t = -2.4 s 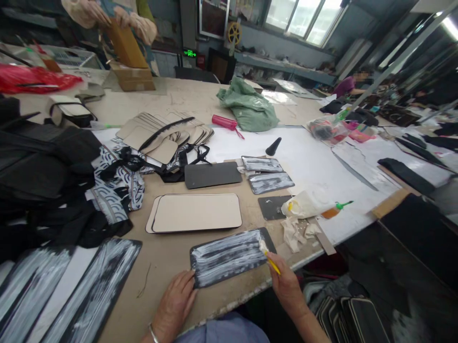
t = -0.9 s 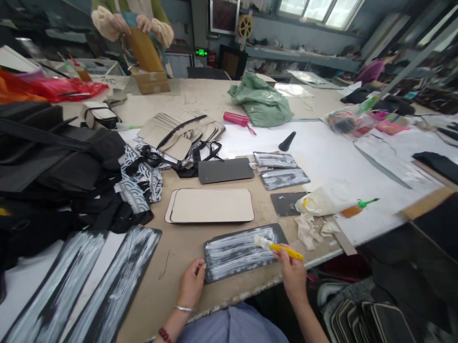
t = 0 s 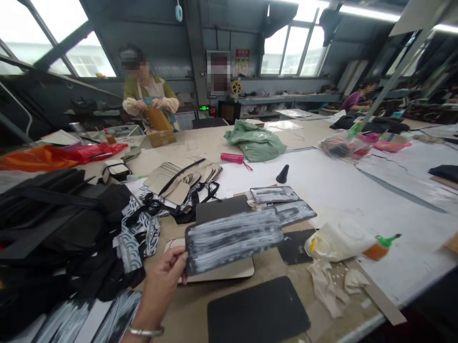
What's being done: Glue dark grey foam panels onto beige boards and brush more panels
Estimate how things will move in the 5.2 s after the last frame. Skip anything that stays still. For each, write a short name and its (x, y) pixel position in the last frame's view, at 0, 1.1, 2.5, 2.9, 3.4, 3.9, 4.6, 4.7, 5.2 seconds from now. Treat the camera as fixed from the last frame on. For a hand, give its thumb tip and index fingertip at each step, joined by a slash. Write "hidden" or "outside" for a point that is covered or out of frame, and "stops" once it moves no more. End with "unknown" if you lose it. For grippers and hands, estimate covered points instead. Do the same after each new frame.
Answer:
yellow-handled glue brush: hidden hidden hidden (233, 310) (272, 304) (318, 297) hidden hidden hidden
dark grey foam panel: (235, 239) (216, 192) stops
dark grey foam panel: (258, 313) (258, 313) (264, 311) (266, 311) (261, 314) (261, 316) (257, 302) (233, 292) (244, 299)
left hand: (190, 253)/(188, 252) (185, 214)/(181, 220) outside outside outside outside outside outside (171, 316)/(173, 324)

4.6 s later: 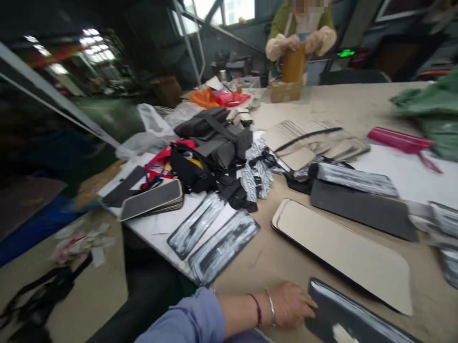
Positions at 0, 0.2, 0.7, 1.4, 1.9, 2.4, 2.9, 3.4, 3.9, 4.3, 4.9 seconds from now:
dark grey foam panel: (358, 322) (319, 283) (336, 301) (375, 341) (377, 341) outside outside outside outside outside (374, 342)
left hand: (303, 320)/(310, 321) (303, 317)/(307, 324) (271, 253)/(271, 259) (293, 302)/(311, 314) (292, 299)/(316, 315) (304, 300)/(312, 299) (310, 303)/(305, 300) (312, 312)/(307, 306) (313, 316)/(314, 314) (316, 317)/(314, 312) (307, 312)/(309, 311)

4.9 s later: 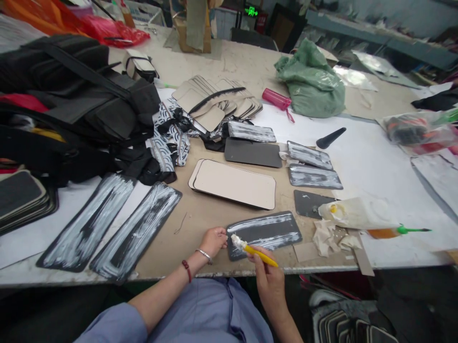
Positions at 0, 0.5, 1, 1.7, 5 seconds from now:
yellow-handled glue brush: (254, 251) (290, 239) (313, 234) (314, 228) (330, 208)
left hand: (227, 240)/(228, 239) (227, 240)/(227, 239) (224, 241)/(224, 240) (220, 241)/(222, 239) (191, 162)/(185, 168)
right hand: (260, 261)/(255, 252) (293, 242)/(289, 238) (320, 236)/(314, 234) (316, 229)/(312, 226) (343, 206)/(333, 205)

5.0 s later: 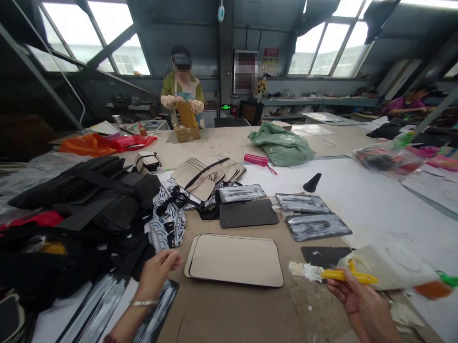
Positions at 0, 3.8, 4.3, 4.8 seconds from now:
yellow-handled glue brush: (333, 274) (380, 272) (374, 281) (365, 336)
dark grey foam panel: (248, 213) hidden (264, 340) outside
right hand: (343, 271)/(336, 268) (379, 273)/(368, 268) (374, 284)/(367, 275) (374, 339)/(367, 335)

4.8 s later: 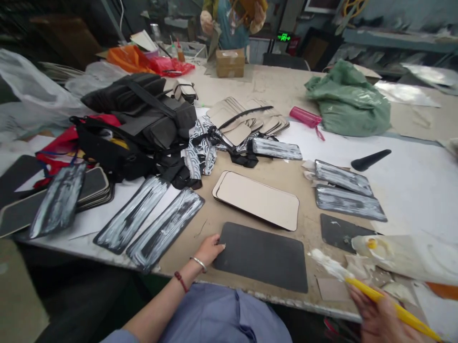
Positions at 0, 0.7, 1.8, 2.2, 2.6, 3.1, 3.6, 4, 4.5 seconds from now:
yellow-handled glue brush: (365, 289) (289, 261) (300, 292) (331, 311) (287, 291) (286, 290) (245, 264) (247, 252) (333, 284)
left hand: (228, 248)/(229, 242) (224, 252)/(227, 246) (226, 250)/(228, 242) (222, 248)/(225, 240) (217, 245)/(221, 241) (223, 247)/(222, 243) stops
right hand: (377, 294)/(367, 289) (295, 260)/(293, 259) (307, 295)/(305, 291) (336, 316)/(334, 309) (292, 295)/(291, 290) (291, 294)/(291, 289) (255, 268)/(253, 264) (252, 256)/(252, 252) (342, 289)/(337, 285)

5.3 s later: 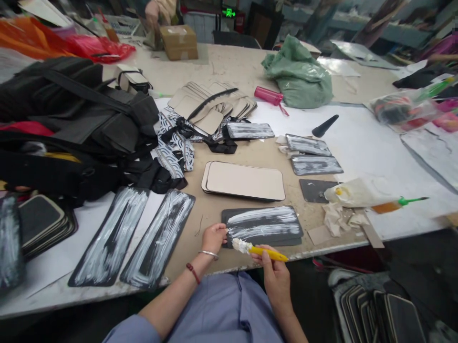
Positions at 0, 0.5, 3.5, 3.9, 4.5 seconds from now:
yellow-handled glue brush: (259, 251) (312, 250) (391, 235) (373, 222) (273, 222)
dark grey foam panel: (261, 227) (261, 227) (244, 154) stops
dark grey foam panel: hidden hidden (306, 211) (306, 211) (271, 225)
right hand: (267, 253)/(264, 247) (317, 252)/(314, 248) (401, 234)/(385, 235) (387, 225)/(378, 224) (279, 220)/(274, 219)

